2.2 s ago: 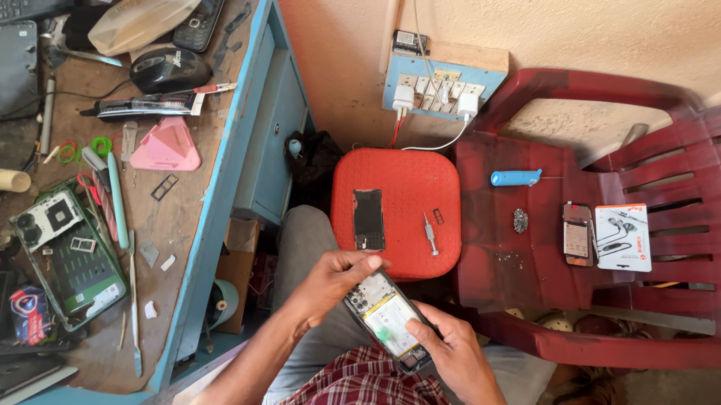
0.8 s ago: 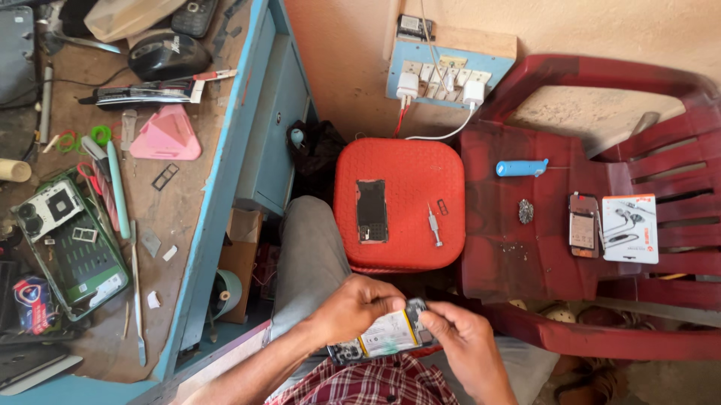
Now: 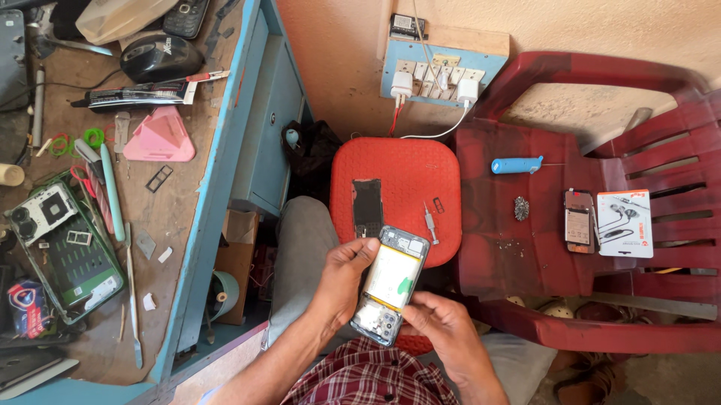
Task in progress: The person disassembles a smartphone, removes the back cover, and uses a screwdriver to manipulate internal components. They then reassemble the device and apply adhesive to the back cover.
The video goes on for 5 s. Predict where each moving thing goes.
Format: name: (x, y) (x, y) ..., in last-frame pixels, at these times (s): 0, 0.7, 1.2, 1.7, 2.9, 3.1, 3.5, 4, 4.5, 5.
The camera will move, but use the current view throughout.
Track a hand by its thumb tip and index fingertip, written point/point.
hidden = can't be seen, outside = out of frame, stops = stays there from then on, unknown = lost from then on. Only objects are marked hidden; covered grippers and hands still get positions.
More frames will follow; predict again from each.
smartphone with back cover removed: (390, 286) (386, 274) (388, 273) (385, 292) (395, 369) (397, 374) (396, 379) (405, 382) stops
left hand: (374, 241)/(388, 247) (360, 254)/(372, 241) (356, 255)/(365, 236) (379, 295)/(376, 281) (390, 353)/(392, 343) (394, 363)/(397, 347) (396, 362)/(397, 353) (411, 368)/(400, 373) (412, 370)/(412, 371) (388, 371)/(391, 370)
right hand: (410, 308)/(397, 299) (416, 292)/(421, 278) (422, 297)/(427, 285) (423, 310)/(432, 294) (448, 358)/(438, 350) (444, 370)/(437, 352) (441, 374)/(434, 360) (436, 387)/(429, 378) (442, 383)/(433, 376) (434, 386)/(425, 378)

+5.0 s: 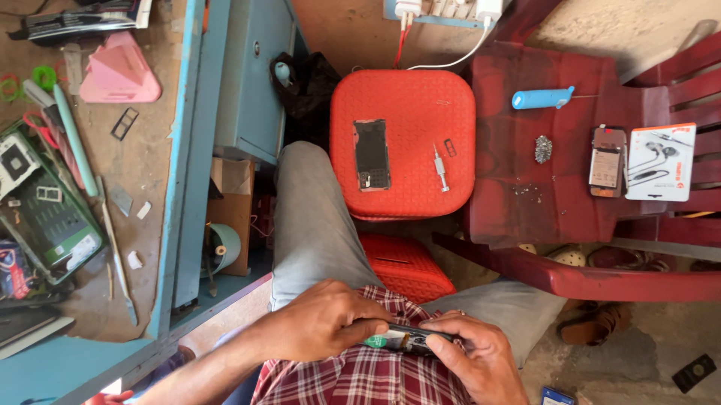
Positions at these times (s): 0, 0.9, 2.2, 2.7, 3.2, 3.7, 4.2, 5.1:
smartphone with back cover removed: (400, 337) (388, 333) (393, 318) (395, 304) (393, 303) (388, 309) (372, 308) (381, 290)
left hand: (385, 330)/(388, 327) (372, 326)/(382, 316) (353, 322)/(369, 305) (338, 317)/(362, 300) (366, 323)/(370, 302) (370, 321)/(374, 298) (369, 325)/(371, 299) (341, 300)/(350, 277)
right hand: (432, 340)/(424, 332) (426, 334)/(425, 322) (430, 326)/(427, 311) (433, 321)/(439, 305) (439, 314)/(440, 297) (408, 322)/(414, 295) (380, 310)/(387, 298) (410, 297)/(421, 273)

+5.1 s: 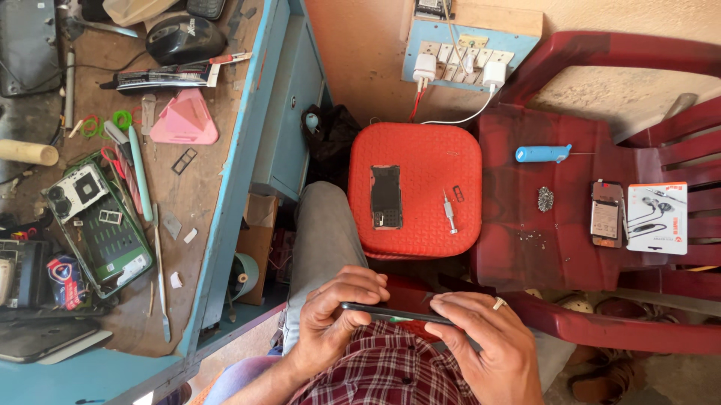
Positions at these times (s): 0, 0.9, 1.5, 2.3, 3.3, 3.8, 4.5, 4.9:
smartphone with back cover removed: (403, 315) (425, 307) (430, 300) (413, 313) (407, 315) (403, 315) (420, 304) (422, 311)
left hand: (368, 321)/(376, 301) (387, 331)/(388, 268) (382, 288)/(387, 278) (401, 310)/(403, 298) (393, 320)/(396, 305) (385, 323)/(388, 306) (378, 308)/(387, 289) (396, 314)/(401, 295)
right hand: (429, 324)/(439, 301) (469, 302)/(455, 293) (452, 319)/(455, 290) (425, 319)/(428, 302) (435, 328)/(440, 311) (448, 332)/(455, 317) (463, 318)/(461, 299) (457, 319)/(454, 300)

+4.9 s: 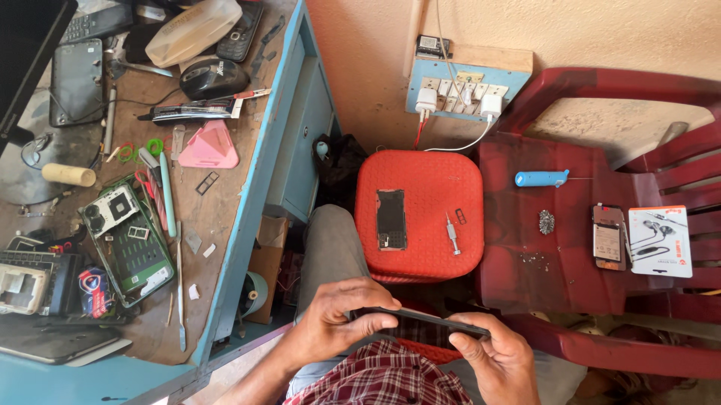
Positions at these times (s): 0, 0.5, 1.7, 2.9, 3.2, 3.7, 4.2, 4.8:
smartphone with back cover removed: (419, 325) (426, 323) (419, 308) (484, 300) (512, 317) (511, 334) (517, 342) (527, 343)
left hand: (392, 325)/(398, 307) (399, 322)/(404, 292) (378, 312)/(388, 294) (382, 308)/(391, 298) (376, 271)/(379, 268) (427, 286)/(427, 284) (426, 274)/(425, 270) (464, 228)/(455, 213)
right hand: (456, 336)/(453, 318) (460, 333)/(457, 317) (560, 322)/(562, 278) (513, 288)/(487, 288) (530, 301)/(502, 290) (505, 312)/(479, 297) (522, 320)/(482, 303) (530, 325)/(498, 305)

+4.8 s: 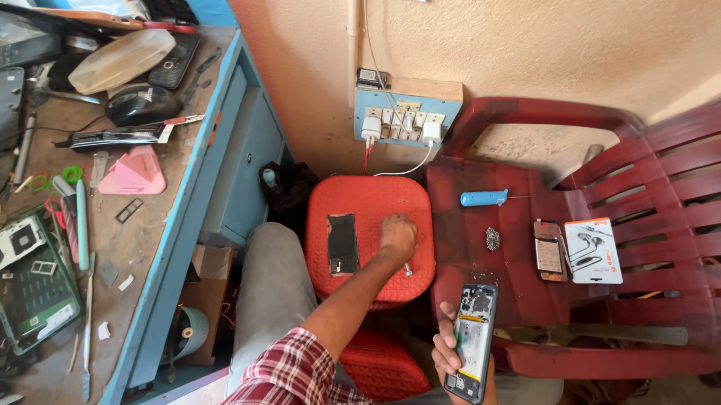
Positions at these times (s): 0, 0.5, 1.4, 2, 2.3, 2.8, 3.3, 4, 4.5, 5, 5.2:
smartphone with back cover removed: (471, 342) (459, 336) (436, 337) (425, 335) (431, 336) (441, 343) (434, 345) (422, 343) (407, 312) (354, 270) (350, 268)
small black SIM tray: (414, 240) (423, 238) (405, 287) (401, 288) (402, 281) (413, 292) hidden hidden hidden hidden hidden
left hand: (417, 242)/(408, 228) (434, 244)/(430, 240) (407, 287)/(408, 293) (397, 282)/(400, 292) (392, 280)/(396, 290) (382, 304)/(408, 285) (383, 315)/(401, 293) (384, 299)/(403, 285) (383, 287)/(408, 274) (346, 252)/(363, 240) (344, 252)/(354, 232)
right hand: (473, 324)/(444, 307) (473, 315)/(444, 308) (448, 318)/(438, 309) (439, 316)/(431, 306) (447, 316)/(435, 306) (449, 317)/(431, 318) (446, 324)/(428, 311) (433, 322)/(419, 303) (418, 290)/(411, 278) (581, 58)/(499, 74) (406, 211)/(404, 194)

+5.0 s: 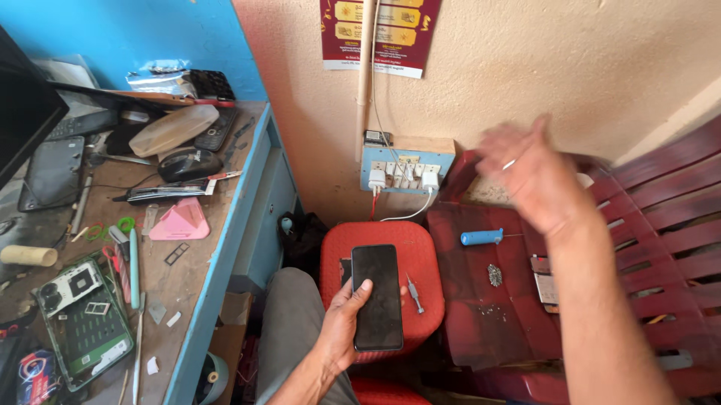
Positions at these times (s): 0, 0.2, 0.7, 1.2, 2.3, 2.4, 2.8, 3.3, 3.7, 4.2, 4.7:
smartphone with back cover removed: (376, 297) (373, 295) (373, 304) (378, 303) (411, 310) (413, 312) (414, 314) (406, 310) (386, 305) (377, 301) (373, 292)
left hand: (369, 279)/(383, 270) (367, 280)/(374, 263) (365, 286)/(372, 264) (370, 287)/(367, 262) (388, 285)/(396, 264) (393, 286)/(403, 266) (395, 289)/(406, 269) (391, 286)/(397, 267) (368, 278)/(380, 263) (350, 273)/(366, 259) (353, 271)/(360, 254)
right hand: (544, 115)/(485, 129) (420, 240)/(417, 227) (388, 309)/(397, 293) (392, 317)/(400, 295) (427, 325)/(431, 304) (431, 327)/(436, 307) (431, 329)/(436, 308) (459, 297)/(463, 278) (702, 40)/outside outside (402, 294)/(396, 284)

